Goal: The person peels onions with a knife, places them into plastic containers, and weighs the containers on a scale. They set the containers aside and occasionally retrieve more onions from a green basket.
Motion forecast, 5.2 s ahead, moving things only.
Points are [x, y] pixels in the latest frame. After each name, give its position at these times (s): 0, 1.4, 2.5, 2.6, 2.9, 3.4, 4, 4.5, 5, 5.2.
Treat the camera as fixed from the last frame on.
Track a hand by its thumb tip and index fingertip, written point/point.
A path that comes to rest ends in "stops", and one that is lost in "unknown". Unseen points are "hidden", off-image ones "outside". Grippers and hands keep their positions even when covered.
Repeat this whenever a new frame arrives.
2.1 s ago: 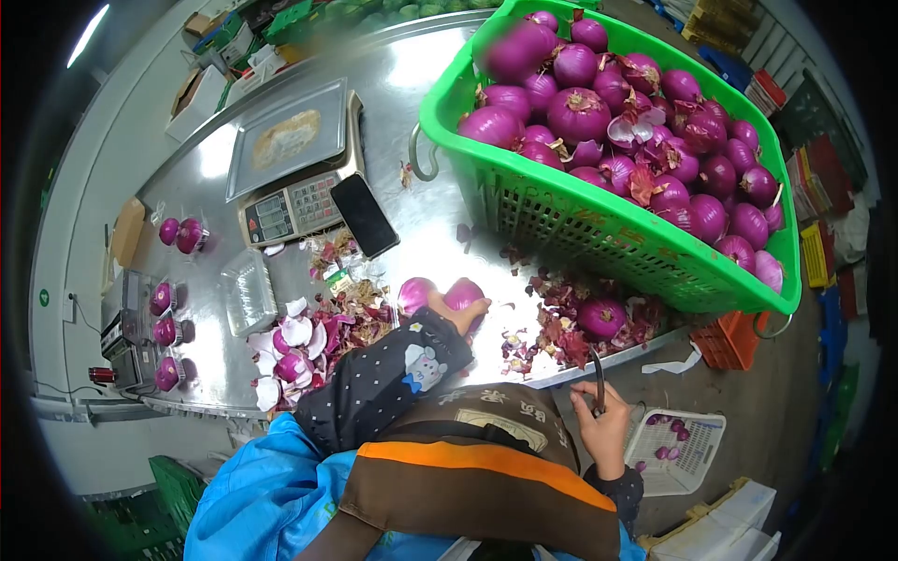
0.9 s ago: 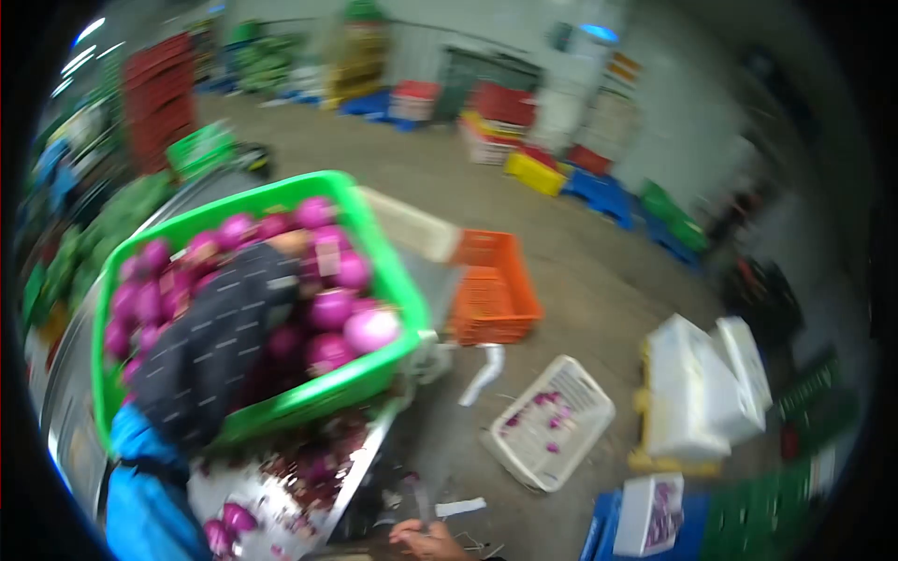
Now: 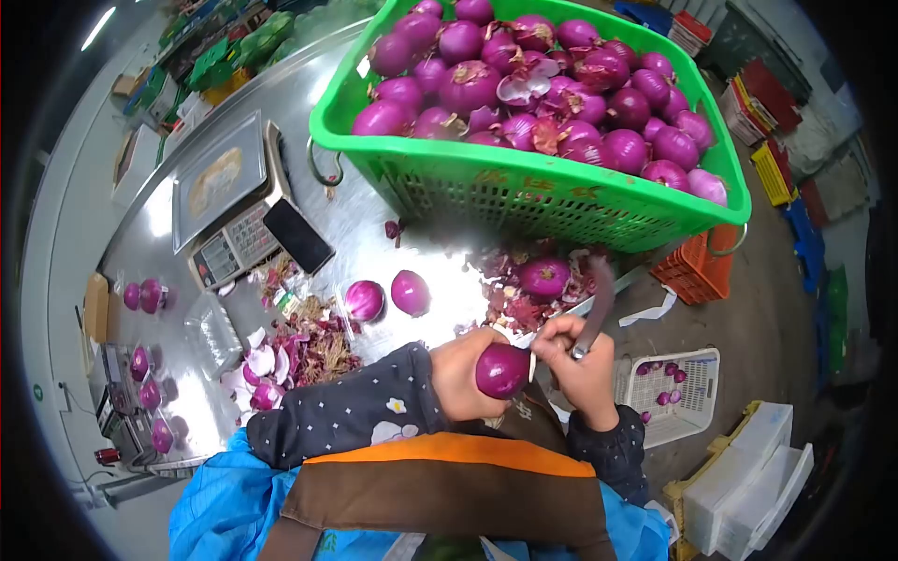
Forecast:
curved knife: [596, 309] [539, 383] [507, 358] [496, 354] [512, 361] [530, 302] [362, 252] [413, 238] [427, 274] [447, 255]
small peeled red onion: [365, 300] [365, 300] [365, 300] [365, 300] [365, 300] [365, 300] [360, 316] [341, 324] [348, 330] [348, 330]
dark red onion: [502, 370] [485, 369] [483, 349] [485, 352] [489, 362] [479, 329] [357, 279] [355, 285] [381, 287] [376, 292]
left hand: [505, 398]/[510, 347] [496, 396]/[498, 339] [502, 382]/[487, 328] [501, 382]/[486, 326] [503, 392]/[489, 333] [480, 334]/[472, 311] [368, 344]/[374, 318] [359, 313]/[342, 279] [392, 325]/[382, 272] [352, 317]/[333, 295]
right hand: [532, 349]/[538, 340] [562, 378]/[555, 374] [535, 356]/[525, 352] [529, 358]/[519, 354] [540, 361]/[529, 358] [472, 353]/[499, 293] [377, 297]/[363, 258] [399, 299]/[406, 256] [414, 315]/[421, 277] [436, 292]/[445, 265]

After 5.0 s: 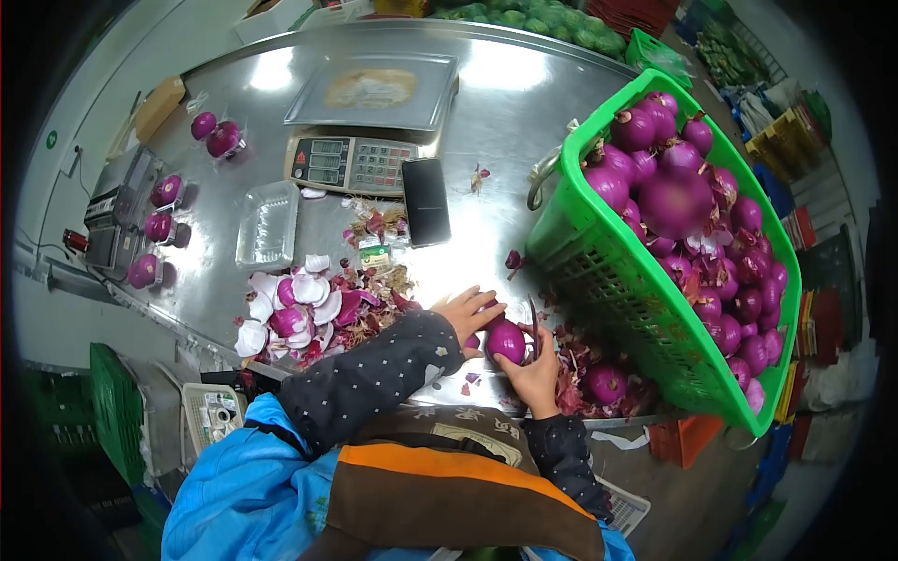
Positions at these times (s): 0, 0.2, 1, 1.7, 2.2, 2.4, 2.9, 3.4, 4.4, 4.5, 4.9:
curved knife: [535, 328] [560, 324] [377, 209] [236, 154] [334, 203] [397, 294] [467, 381] [596, 476] [664, 428] stops
small peeled red onion: [467, 344] [467, 344] [288, 281] [203, 198] [193, 193] stops
small peeled red onion: [505, 342] [505, 345] [351, 273] [226, 192] [212, 185] stops
dark red onion: [487, 311] [481, 313] [330, 230] [219, 174] [208, 169] stops
large red onion: [664, 205] [664, 205] [664, 205] [664, 205] [664, 205] [664, 205] [664, 205] [664, 205] [664, 205] [668, 203] [663, 363]
clear plastic tray: [487, 341] [487, 341] [331, 272] [219, 195] [204, 190] stops
clear plastic tray: [267, 224] [267, 224] [267, 224] [267, 224] [276, 227] [284, 233] [260, 226] [505, 324] [517, 322] stops
left hand: [475, 350]/[500, 302] [442, 319]/[439, 288] [294, 260]/[286, 253] [200, 197]/[198, 192] [266, 263]/[272, 244] [274, 286]/[277, 282] [255, 263]/[258, 253] [440, 332]/[480, 305] [685, 241]/[684, 186] [691, 238]/[689, 182] [705, 391]/[706, 320]
right hand: [500, 354]/[527, 327] [530, 347]/[551, 329] [374, 250]/[379, 252] [234, 177]/[240, 174] [313, 238]/[314, 240] [367, 319]/[370, 320] [445, 407]/[442, 404] [569, 468]/[602, 445] [638, 440]/[630, 446] [636, 440]/[630, 443] [640, 428]/[635, 424]

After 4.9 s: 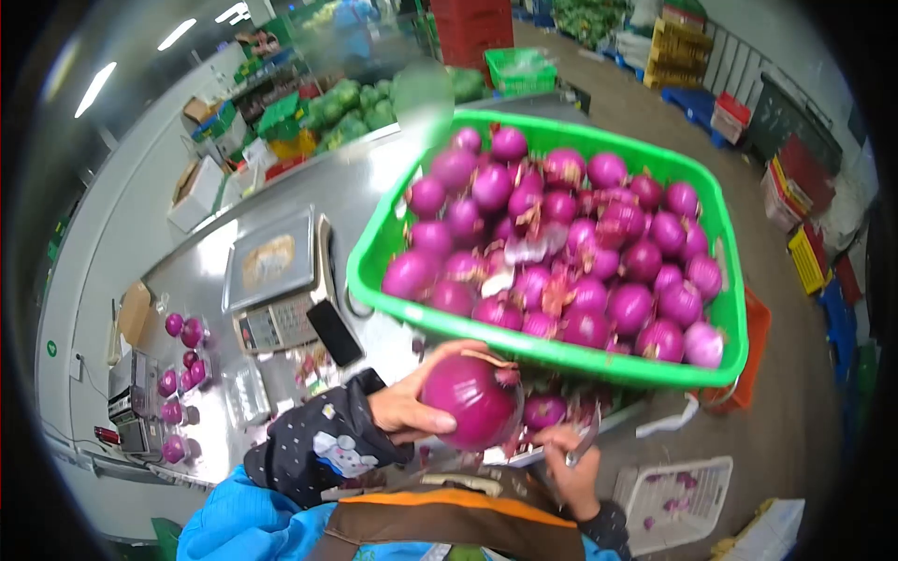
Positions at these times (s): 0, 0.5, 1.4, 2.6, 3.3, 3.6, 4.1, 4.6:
curved knife: [584, 439] [481, 485] [514, 467] [522, 425] [478, 445] [501, 443] [503, 427] [519, 482]
large red onion: [471, 400] [451, 484] [446, 457] [460, 455] [460, 454] [460, 454] [456, 452] [454, 463]
left hand: [456, 424]/[485, 347] [433, 490]/[470, 456] [455, 497]/[448, 429] [469, 481]/[467, 434] [472, 491]/[460, 433] [472, 490]/[455, 428] [466, 485]/[453, 426] [455, 486]/[460, 431]
right hand: [548, 448]/[539, 445] [514, 480]/[506, 478] [525, 476]/[517, 475] [480, 448]/[497, 430] [485, 466]/[491, 451] [490, 466]/[495, 452] [494, 452]/[502, 449] [522, 476]/[516, 465]

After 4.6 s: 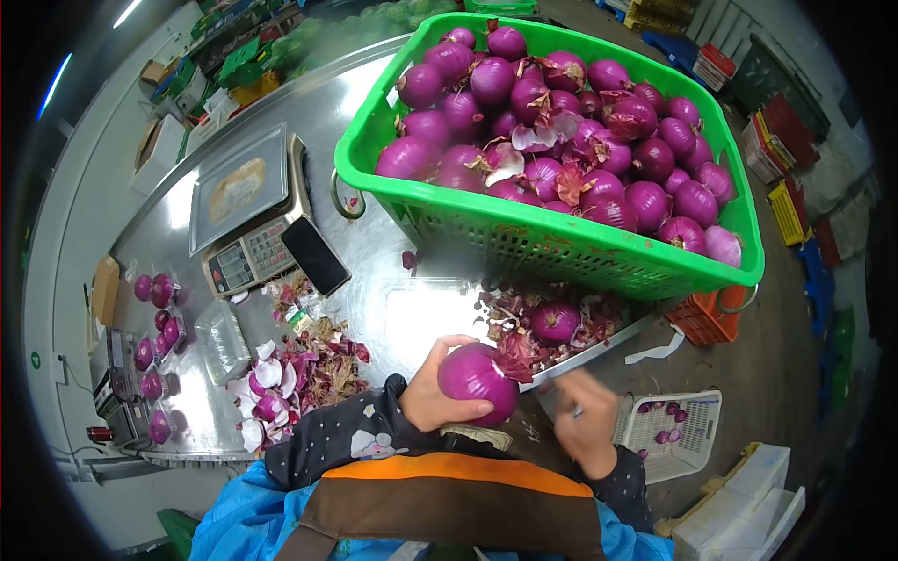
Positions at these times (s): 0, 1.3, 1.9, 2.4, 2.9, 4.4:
curved knife: [556, 398] [478, 390] [563, 391] [547, 393] [560, 390] hidden
large red onion: [478, 383] [456, 400] [390, 303] stops
left hand: [484, 412]/[480, 344] [427, 357]/[485, 377] [408, 324]/[380, 280] [396, 334]/[355, 290] [514, 90]/[521, 58] unknown
right hand: [558, 391]/[551, 378] [524, 388]/[517, 386] [555, 400]/[546, 404] [541, 394]/[533, 398] [553, 390]/[547, 385] unknown

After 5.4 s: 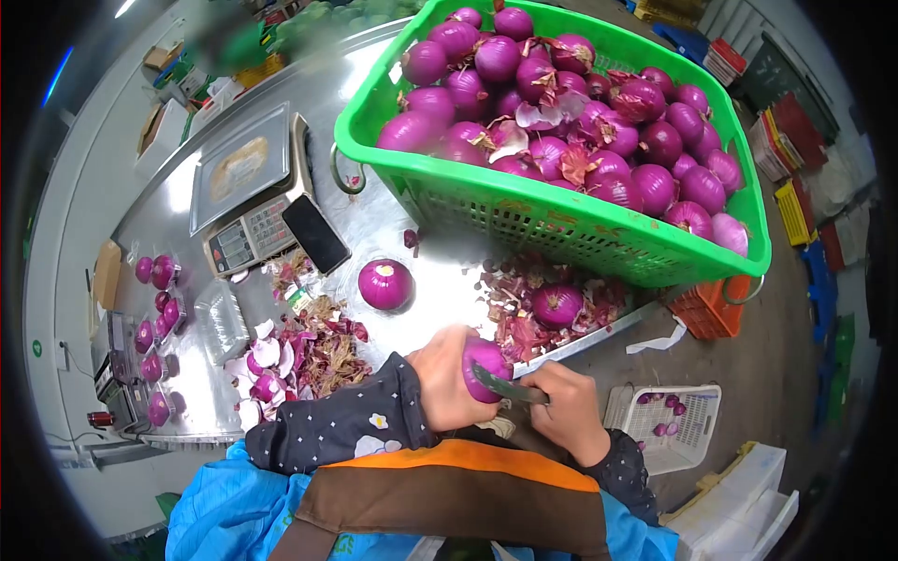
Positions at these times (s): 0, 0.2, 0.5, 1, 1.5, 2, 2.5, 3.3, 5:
curved knife: [507, 386] [502, 372] [532, 368] [607, 327] [517, 393] [519, 408] [572, 372] [520, 341] [298, 289]
large red onion: [384, 283] [384, 283] [384, 283] [384, 283] [384, 283] [384, 283] [384, 283] [384, 283] [250, 334]
large purple onion: [481, 370] [486, 375] [488, 386] [506, 373] [490, 396] [494, 416] [491, 363] [486, 346] [290, 320]
clear plastic tray: [411, 290] [411, 290] [411, 290] [411, 290] [411, 290] [411, 290] [411, 290] [411, 290] [270, 325]
left hand: [492, 394]/[483, 351] [491, 400]/[490, 357] [497, 409]/[494, 353] [508, 417]/[517, 335] [492, 441]/[512, 372] [485, 465]/[524, 397] [500, 380]/[493, 323] [484, 343]/[483, 327] [284, 348]/[250, 312]
right hand: [540, 390]/[531, 384] [537, 385]/[532, 382] [550, 385]/[546, 385] [541, 374]/[534, 333] [553, 386]/[542, 380] [551, 391]/[549, 386] [565, 376]/[558, 373] [485, 387]/[509, 316] [288, 329]/[300, 311]

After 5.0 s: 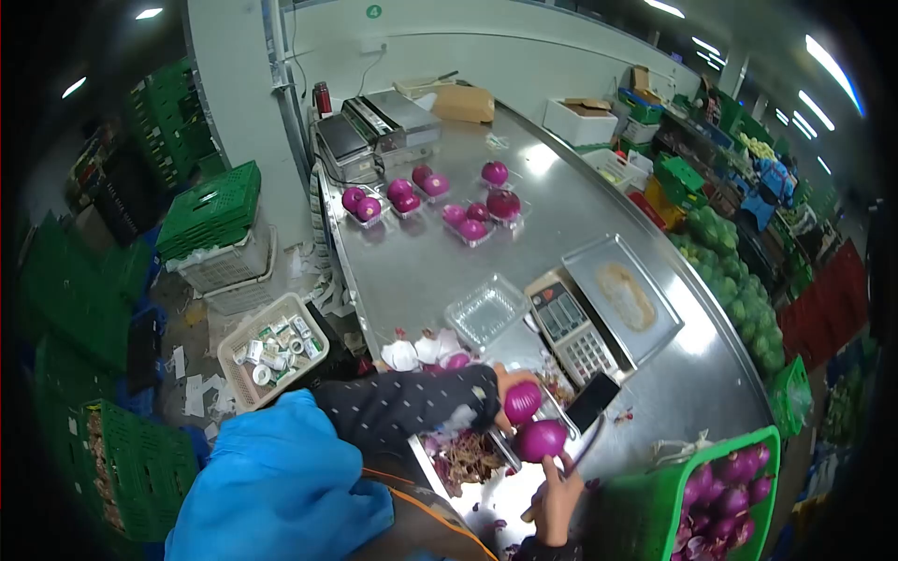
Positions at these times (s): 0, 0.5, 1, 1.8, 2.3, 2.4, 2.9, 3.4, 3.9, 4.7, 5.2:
curved knife: [578, 459] [459, 262] [499, 306] [471, 480] outside outside outside outside outside outside outside
large red onion: [521, 403] [425, 229] [422, 219] stops
large purple onion: [540, 440] [443, 251] [439, 239] stops
clear plastic tray: [535, 425] [435, 243] [430, 232] stops
clear plastic tray: [487, 311] [487, 311] [488, 309] [491, 307] [554, 497] [552, 510] stops
left hand: [506, 427]/[528, 381] [422, 244]/[435, 220] [447, 308]/[465, 289] [464, 322]/[464, 317] [519, 470]/[533, 478] [518, 481]/[541, 491] unknown
right hand: [546, 459]/[553, 453] [448, 253]/[449, 258] [473, 305]/[474, 309] [441, 473]/[443, 472] outside outside outside outside outside outside outside

